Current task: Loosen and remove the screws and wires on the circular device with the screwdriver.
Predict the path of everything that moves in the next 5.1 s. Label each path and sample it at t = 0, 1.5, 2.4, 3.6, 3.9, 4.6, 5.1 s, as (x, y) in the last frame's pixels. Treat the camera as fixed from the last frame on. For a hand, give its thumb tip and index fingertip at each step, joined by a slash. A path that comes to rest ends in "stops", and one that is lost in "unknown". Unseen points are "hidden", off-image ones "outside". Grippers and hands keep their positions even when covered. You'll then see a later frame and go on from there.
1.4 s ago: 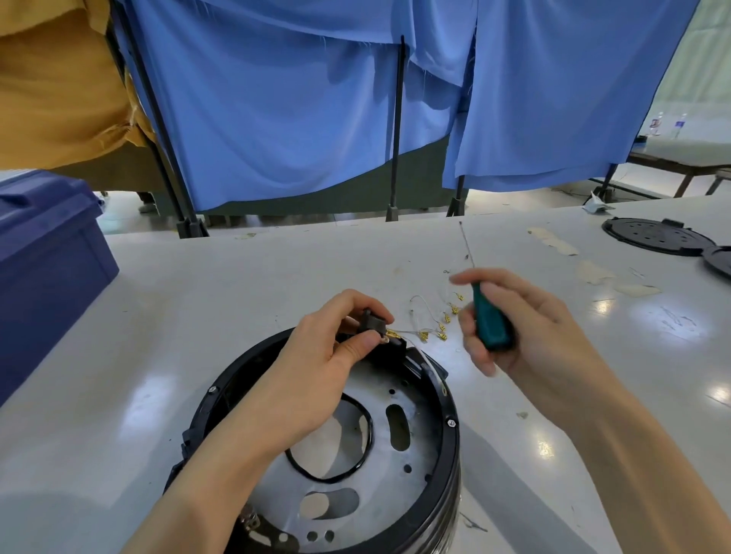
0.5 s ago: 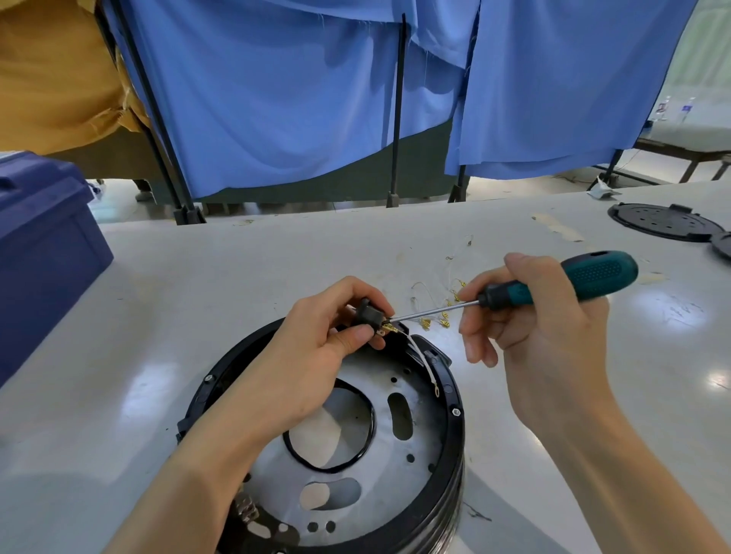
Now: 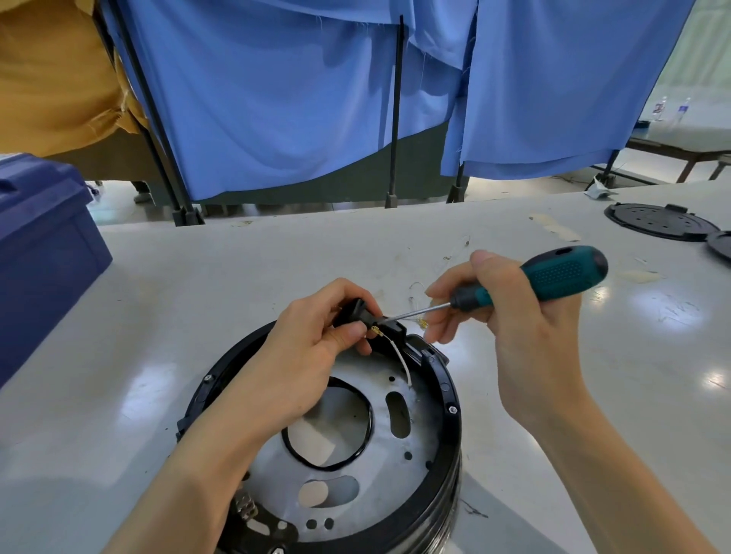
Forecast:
teal-handled screwdriver: (500, 292) (506, 302) (506, 322) (509, 326) (494, 325) (501, 331) (524, 319)
small black power socket: (359, 316) (360, 335) (364, 329) (359, 325) (361, 338) (382, 327) (358, 310)
short white wire with brass terminals: (399, 354) (387, 378) (396, 370) (390, 374) (381, 395) hidden hidden
left hand: (356, 325)/(381, 318) (362, 342)/(386, 330) (362, 333)/(386, 329) (358, 330)/(383, 321) (365, 344)/(389, 338) (388, 328)/(404, 318) (364, 309)/(385, 303)
right hand: (468, 253)/(436, 294) (478, 276)/(457, 313) (476, 290)/(451, 326) (476, 295)/(451, 332) (464, 301)/(447, 336) (454, 311)/(444, 350) (502, 284)/(473, 320)

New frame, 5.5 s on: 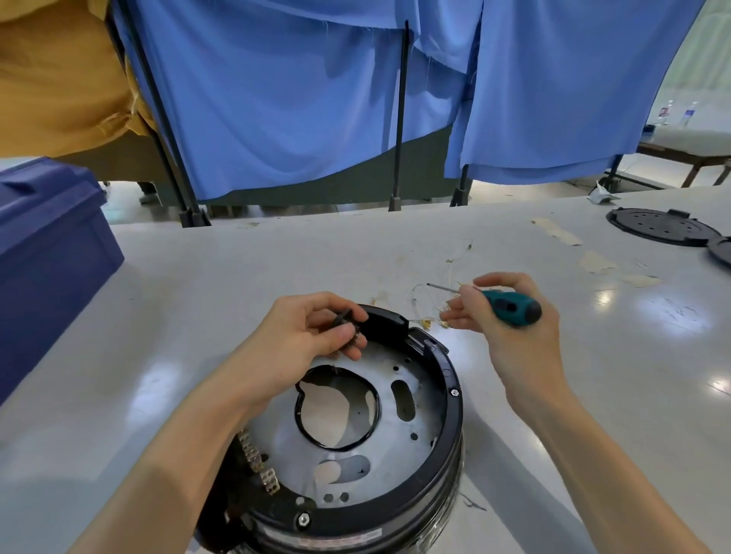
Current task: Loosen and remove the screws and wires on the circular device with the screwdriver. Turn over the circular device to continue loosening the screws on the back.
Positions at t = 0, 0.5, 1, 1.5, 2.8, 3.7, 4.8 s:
round black appliance housing: (333, 427) (333, 427) (333, 427) (333, 432) (330, 426) (348, 463) (347, 442)
teal-handled screwdriver: (498, 303) (474, 338) (460, 354) stops
small black power socket: (344, 322) (376, 286) hidden hidden hidden hidden hidden
left hand: (349, 328)/(365, 321) (381, 284)/(377, 278) (345, 287)/(357, 291) (341, 302)/(342, 284) (319, 291)/(318, 273) (358, 323)/(358, 305) (379, 317)/(371, 302)
right hand: (465, 288)/(473, 285) (472, 356)/(455, 323) (482, 354)/(442, 327) (480, 329)/(448, 313) (424, 279)/(422, 273) (288, 489)/(266, 477) (459, 317)/(461, 326)

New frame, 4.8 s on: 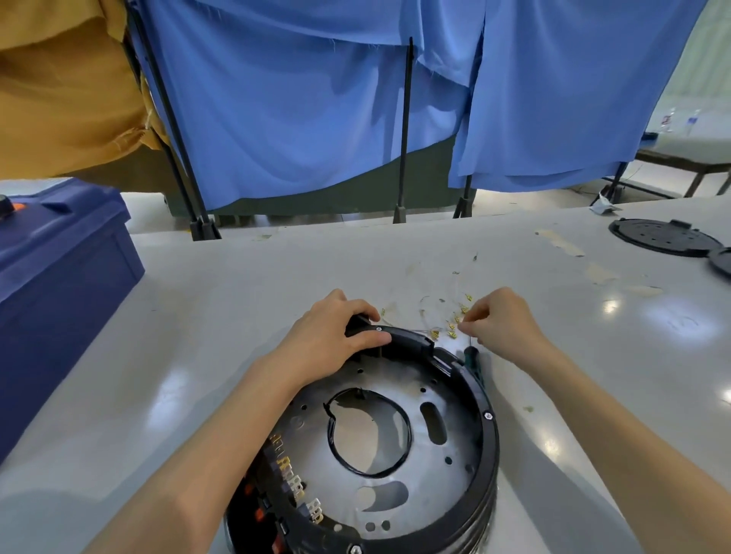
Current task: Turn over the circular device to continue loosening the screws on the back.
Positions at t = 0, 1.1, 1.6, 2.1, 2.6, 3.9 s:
round black appliance housing: (368, 445) (375, 431) (391, 435) (416, 440) (413, 456) (412, 454)
left hand: (391, 329)/(383, 314) (346, 294)/(335, 295) (336, 285)/(340, 290) (359, 351)/(373, 337) (306, 389)/(335, 362) (305, 424)/(329, 356)
right hand: (466, 327)/(468, 337) (378, 341)/(389, 344) (396, 343)/(420, 343) (432, 347)/(462, 336) (367, 353)/(347, 322) (302, 410)/(324, 351)

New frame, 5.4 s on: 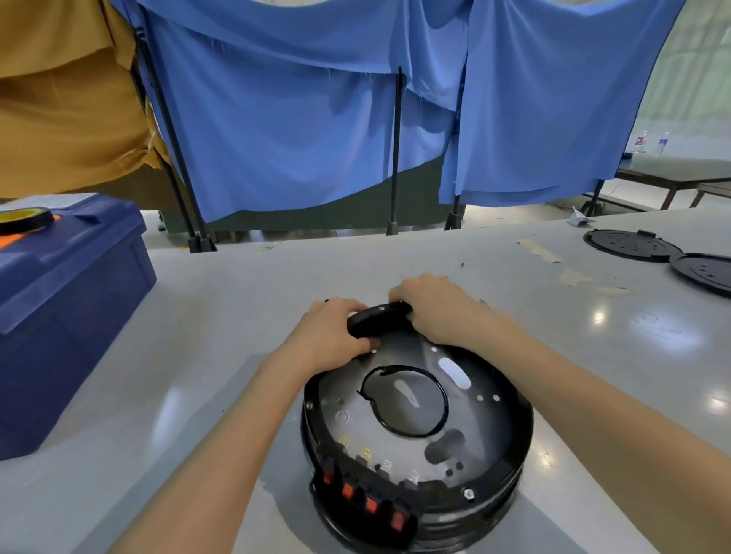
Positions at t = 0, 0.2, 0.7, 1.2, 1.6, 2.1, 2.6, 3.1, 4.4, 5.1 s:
round black appliance housing: (416, 420) (396, 387) (364, 354) (341, 420) (339, 425) (346, 415) (350, 418) (351, 419) (351, 422) (350, 429)
red and black rocker switch: (397, 521) (407, 485) (448, 396) hidden hidden hidden hidden hidden hidden hidden
left hand: (377, 341)/(371, 322) (332, 297)/(328, 318) (283, 335)/(252, 300) (406, 386)/(381, 369) (401, 384)/(378, 372) (416, 346)/(412, 294) (414, 341)/(404, 319) (414, 341)/(411, 321) (418, 357)/(412, 328) (417, 364)/(418, 336)
right hand: (416, 310)/(398, 309) (380, 292)/(387, 260) (432, 302)/(423, 309) (350, 324)/(351, 326) (357, 335)/(369, 336) (406, 304)/(399, 328) (421, 331)/(410, 330) (425, 337)/(411, 331) (432, 350)/(425, 343) (443, 367)/(437, 362)

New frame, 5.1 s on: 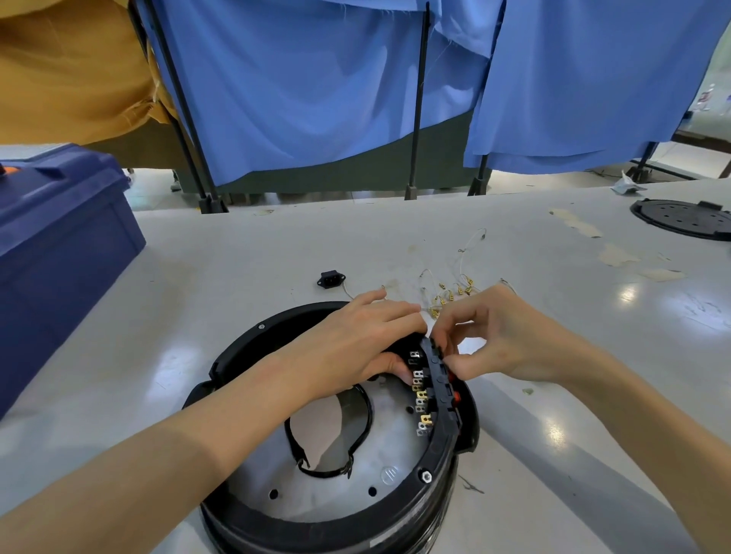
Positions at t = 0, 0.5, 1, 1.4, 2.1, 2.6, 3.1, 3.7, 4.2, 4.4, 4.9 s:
round black appliance housing: (331, 432) (334, 428) (334, 427) (343, 391) (330, 283) (312, 285) (304, 282) (303, 278) (309, 274) stops
teal-handled screwdriver: (534, 355) (534, 355) (534, 355) (534, 355) (534, 355) (513, 331) (493, 269) (419, 303) (458, 276) (434, 317) (424, 330)
left hand: (417, 358)/(422, 324) (420, 361)/(424, 322) (395, 347)/(397, 279) (331, 296)/(304, 236) (393, 308)/(366, 296) (376, 301)/(357, 299) (361, 302)/(347, 289) (355, 303)/(346, 287) (361, 296)/(356, 283) (358, 295)/(350, 283) (364, 291)/(355, 279)
right hand: (448, 364)/(441, 359) (449, 361)/(439, 352) (412, 308)/(417, 312) (421, 310)/(442, 322) (433, 300)/(426, 312) (515, 329)/(525, 335) (467, 249)/(465, 255) (392, 283)/(408, 310) (432, 252)/(447, 292) (412, 298)/(442, 328) (398, 302)/(422, 339)

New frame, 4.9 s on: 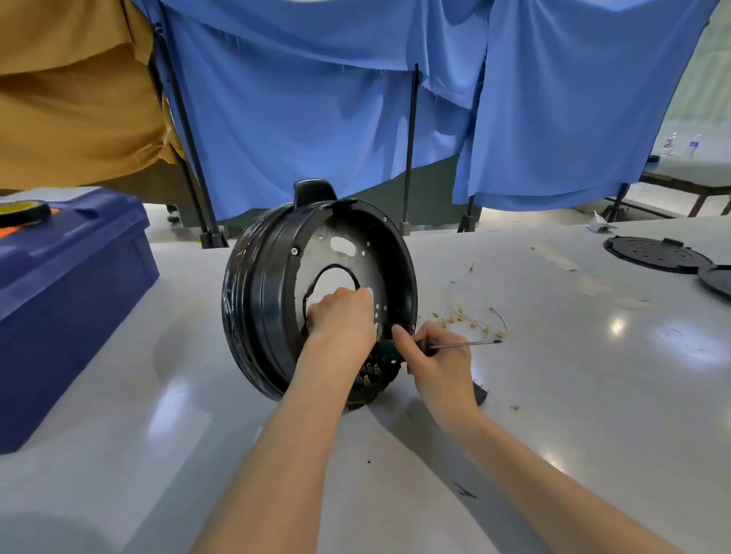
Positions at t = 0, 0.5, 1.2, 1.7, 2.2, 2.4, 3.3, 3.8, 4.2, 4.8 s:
round black appliance housing: (321, 300) (312, 302) (297, 388) stops
teal-handled screwdriver: (420, 347) (461, 333) (433, 369) (433, 369) (433, 369) (433, 369) hidden hidden hidden hidden
red and black rocker switch: (479, 394) (479, 394) (479, 394) (490, 379) (398, 306) (391, 317) stops
left hand: (366, 318)/(359, 307) (362, 323)/(349, 312) (357, 364)/(320, 375) (355, 360)/(325, 384) (350, 358)/(325, 366) (352, 362)/(327, 368) (394, 370)/(350, 384) (391, 377)/(336, 387) (403, 394)/(340, 392) (395, 407)/(339, 394)
right hand: (397, 327)/(419, 359) (450, 325)/(455, 337) (438, 320)/(462, 335) (475, 374)/(487, 360) (384, 304)/(394, 296) (401, 302)/(393, 299) (391, 377)/(391, 375) (391, 374)/(390, 373) (391, 371)/(391, 371) (383, 384)/(391, 388)

